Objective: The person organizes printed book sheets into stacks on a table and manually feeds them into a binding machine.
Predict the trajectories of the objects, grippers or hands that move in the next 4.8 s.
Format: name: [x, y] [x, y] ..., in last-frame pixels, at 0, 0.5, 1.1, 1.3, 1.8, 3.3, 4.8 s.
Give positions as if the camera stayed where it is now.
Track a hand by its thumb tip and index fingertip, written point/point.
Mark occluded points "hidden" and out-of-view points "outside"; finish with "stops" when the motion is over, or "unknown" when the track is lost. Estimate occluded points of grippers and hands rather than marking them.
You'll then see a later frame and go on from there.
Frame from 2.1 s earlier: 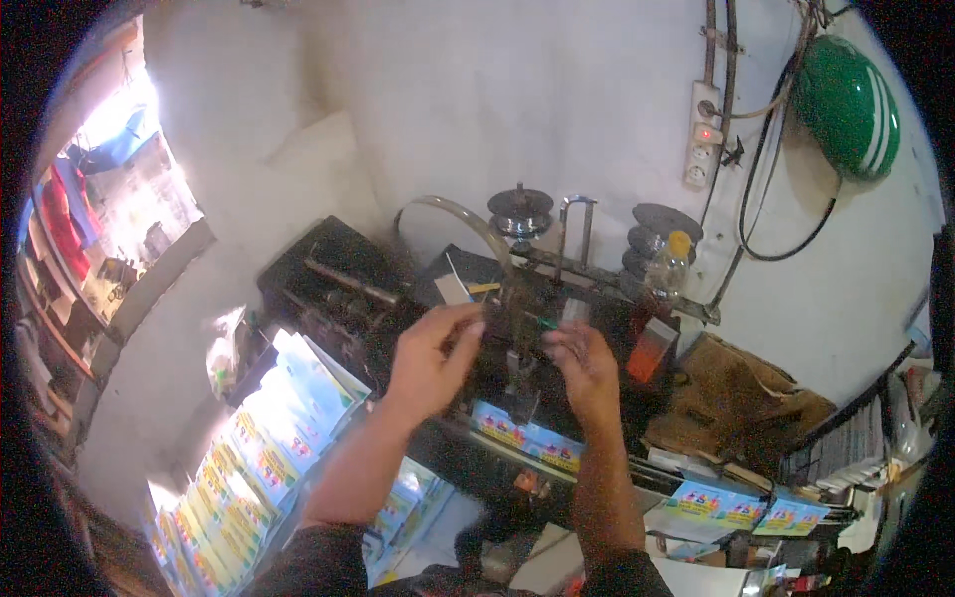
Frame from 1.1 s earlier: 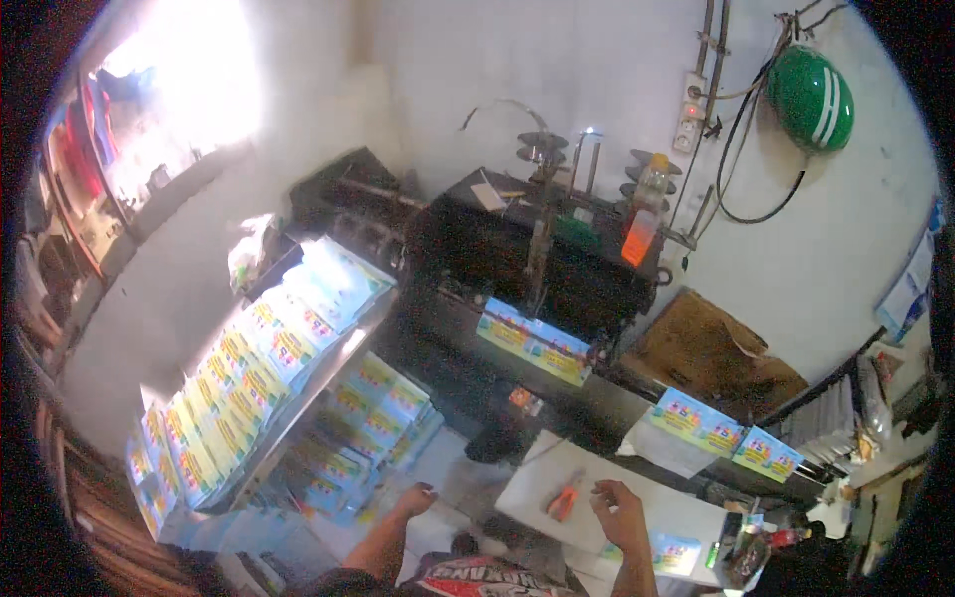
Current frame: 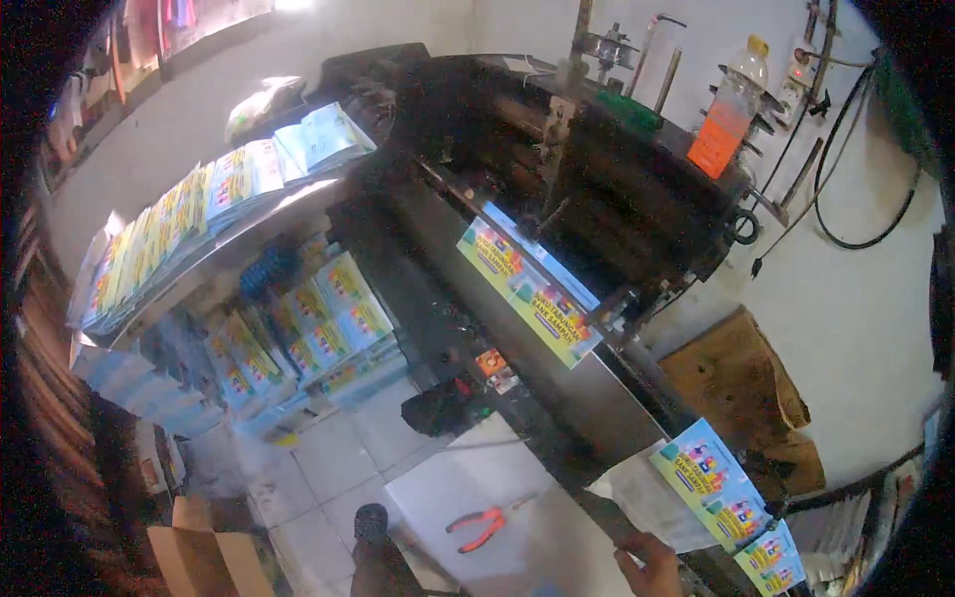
folded blue and yellow booklet: outside outside outside outside outside outside [776, 577]
left hand: [369, 571]/[367, 576] [362, 563]/[361, 567] [426, 554]/[417, 533] [449, 577]/[444, 551] [445, 577]/[439, 552] outside outside
right hand: [618, 553]/[623, 541] outside/[626, 590] outside outside outside outside [759, 585]/[773, 568]

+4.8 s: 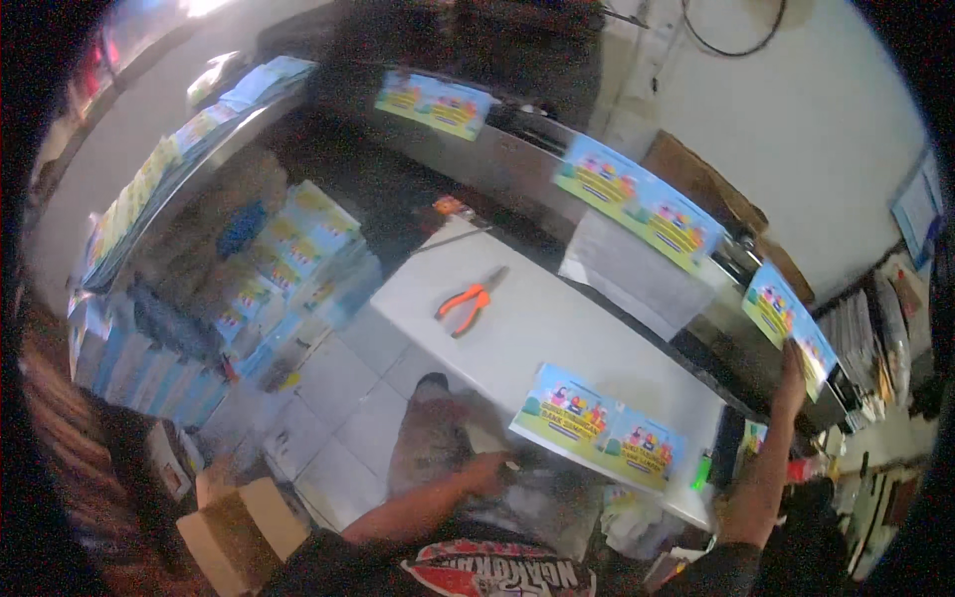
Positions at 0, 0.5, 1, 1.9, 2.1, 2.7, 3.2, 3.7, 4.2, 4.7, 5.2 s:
folded blue and yellow booklet: [789, 327] [666, 228] [666, 228] [666, 228] [666, 228] [666, 228] [666, 228] [666, 228] [666, 228] [666, 228] hidden
folded blue and yellow booklet: [600, 428] [599, 431] [598, 425] [607, 433] [621, 424] [774, 316] stops
folded blue and yellow booklet: hidden hidden hidden hidden [528, 390] [528, 390] [597, 427] [574, 412] [782, 324] [670, 224] [670, 224]
right hand: [781, 364]/[786, 343] [593, 484]/[616, 441] [604, 480]/[619, 442] [603, 473]/[614, 438] [687, 419]/[686, 414] [746, 386]/[751, 366] [606, 481]/[619, 440] [785, 370]/[787, 356] [778, 379]/[780, 363] [630, 371]/[650, 343] [640, 361]/[662, 344]

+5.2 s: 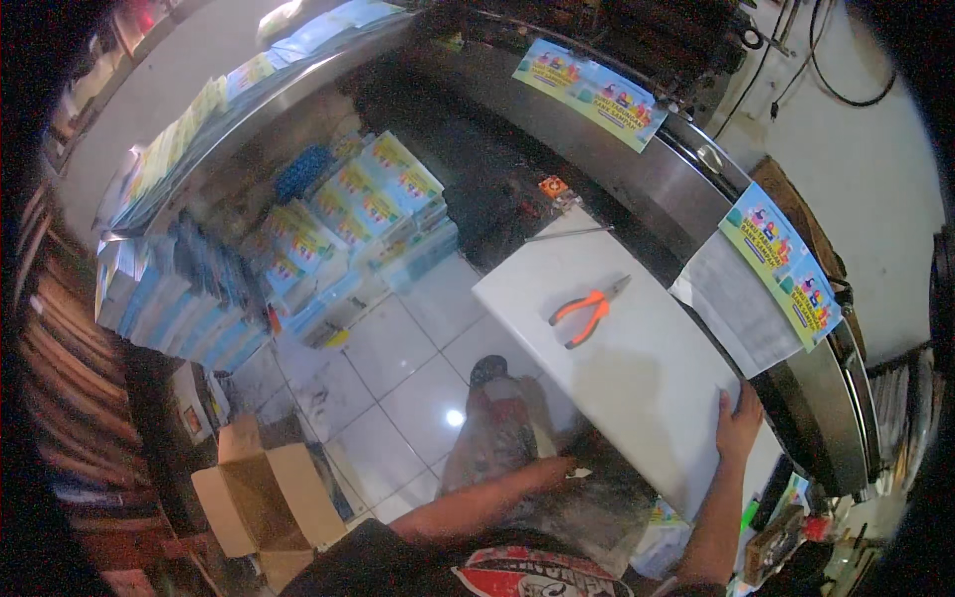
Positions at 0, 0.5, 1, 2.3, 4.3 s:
folded blue and yellow booklet: [783, 264] [783, 264] [783, 264] [783, 264] [648, 468]
left hand: [577, 486]/[575, 472] [581, 486]/[582, 468] [581, 482]/[583, 467] [573, 132]/[570, 141] [505, 412]/[499, 409]
right hand: [726, 394]/[747, 381] [727, 397]/[747, 383] [726, 395]/[747, 382] [722, 398]/[745, 384] [723, 501]/[725, 476]

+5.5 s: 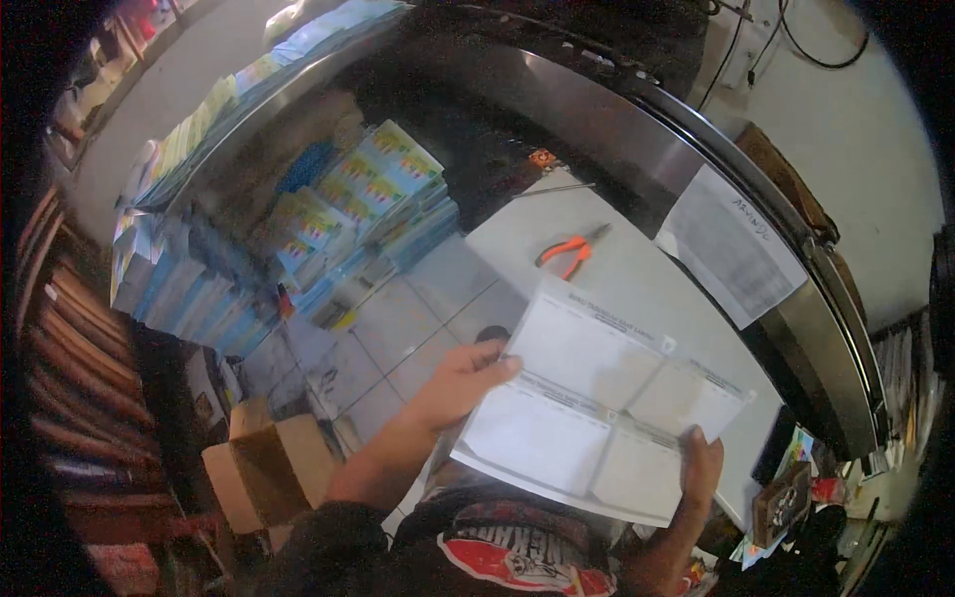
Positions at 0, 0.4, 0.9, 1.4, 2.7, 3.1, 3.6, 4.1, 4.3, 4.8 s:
folded blue and yellow booklet: [615, 412] [613, 405] [616, 368] [613, 366] [624, 388] [610, 384] [601, 381] [594, 375] [584, 326] [735, 182]
left hand: [517, 362]/[529, 360] [488, 352]/[522, 343] [567, 443]/[577, 436] [564, 435]/[575, 430] [573, 468]/[575, 459] [573, 459]/[579, 455] [569, 459]/[573, 455] [567, 446]/[572, 444] [567, 377]/[577, 376] [756, 221]/[771, 193]
right hand: [693, 427]/[694, 419] [702, 424]/[707, 412] [697, 416]/[698, 408] [695, 414]/[698, 403] [710, 423]/[706, 412] [701, 419]/[702, 406] [697, 416]/[696, 403] [684, 407]/[683, 398] [690, 402]/[688, 395] [723, 401]/[720, 396]

